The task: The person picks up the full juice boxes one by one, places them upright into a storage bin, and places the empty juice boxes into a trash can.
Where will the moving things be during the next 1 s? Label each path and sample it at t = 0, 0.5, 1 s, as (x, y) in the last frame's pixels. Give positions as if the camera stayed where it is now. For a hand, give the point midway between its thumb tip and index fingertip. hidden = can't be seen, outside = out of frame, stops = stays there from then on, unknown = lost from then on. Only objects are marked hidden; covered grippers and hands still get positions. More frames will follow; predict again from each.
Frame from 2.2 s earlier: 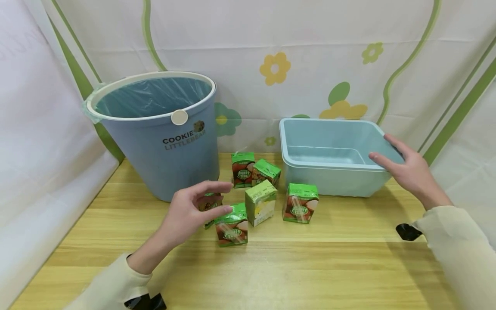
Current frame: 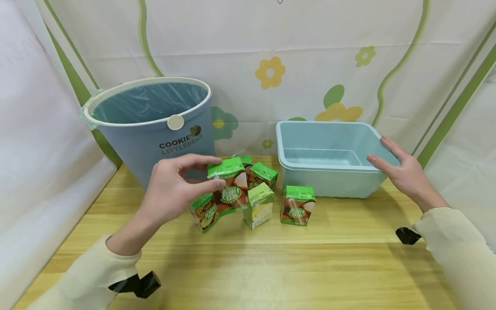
green and red-brown juice box: (229, 185) (237, 161) (234, 147)
left hand: (222, 174) (230, 143) (226, 130)

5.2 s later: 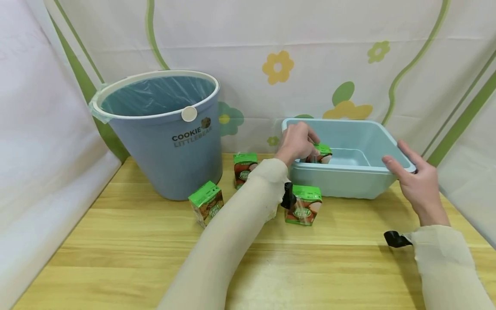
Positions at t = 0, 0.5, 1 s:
left hand: (321, 147) (323, 143) (322, 136)

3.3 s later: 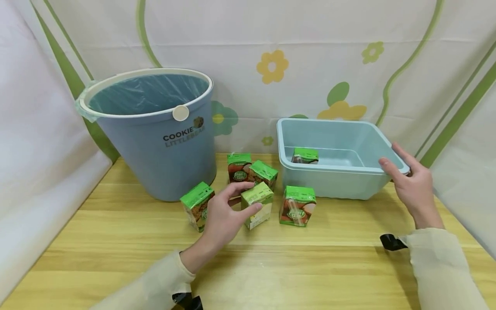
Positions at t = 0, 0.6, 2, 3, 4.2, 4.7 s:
light green and yellow juice box: (257, 205) (257, 206) (258, 202) (266, 166) (300, 125) (310, 122)
left hand: (258, 195) (252, 199) (252, 192) (256, 148) (290, 105) (302, 106)

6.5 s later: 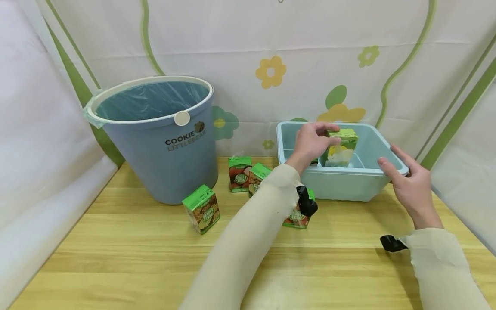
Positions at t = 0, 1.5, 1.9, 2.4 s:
light green and yellow juice box: (340, 148) (331, 159) stops
left hand: (343, 134) (333, 151) (339, 133) (331, 129)

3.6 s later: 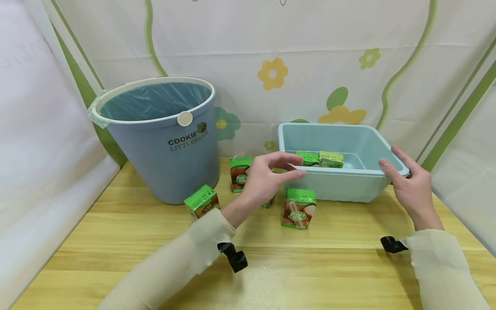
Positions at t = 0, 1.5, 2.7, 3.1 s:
green and red-brown juice box: (299, 209) (299, 209) (300, 205) (300, 193)
left hand: (305, 167) (301, 196) (300, 195) (299, 182)

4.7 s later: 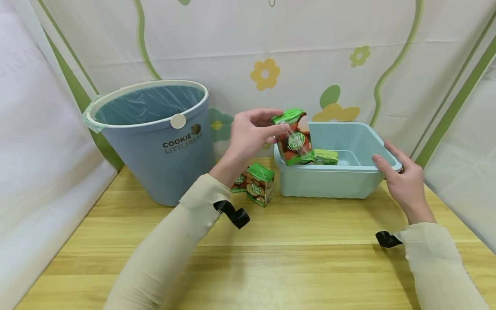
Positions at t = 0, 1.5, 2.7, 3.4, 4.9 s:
green and red-brown juice box: (295, 137) (304, 125) (305, 138) (303, 143) (294, 148)
left hand: (287, 118) (302, 113) (305, 129) (305, 138) (303, 133)

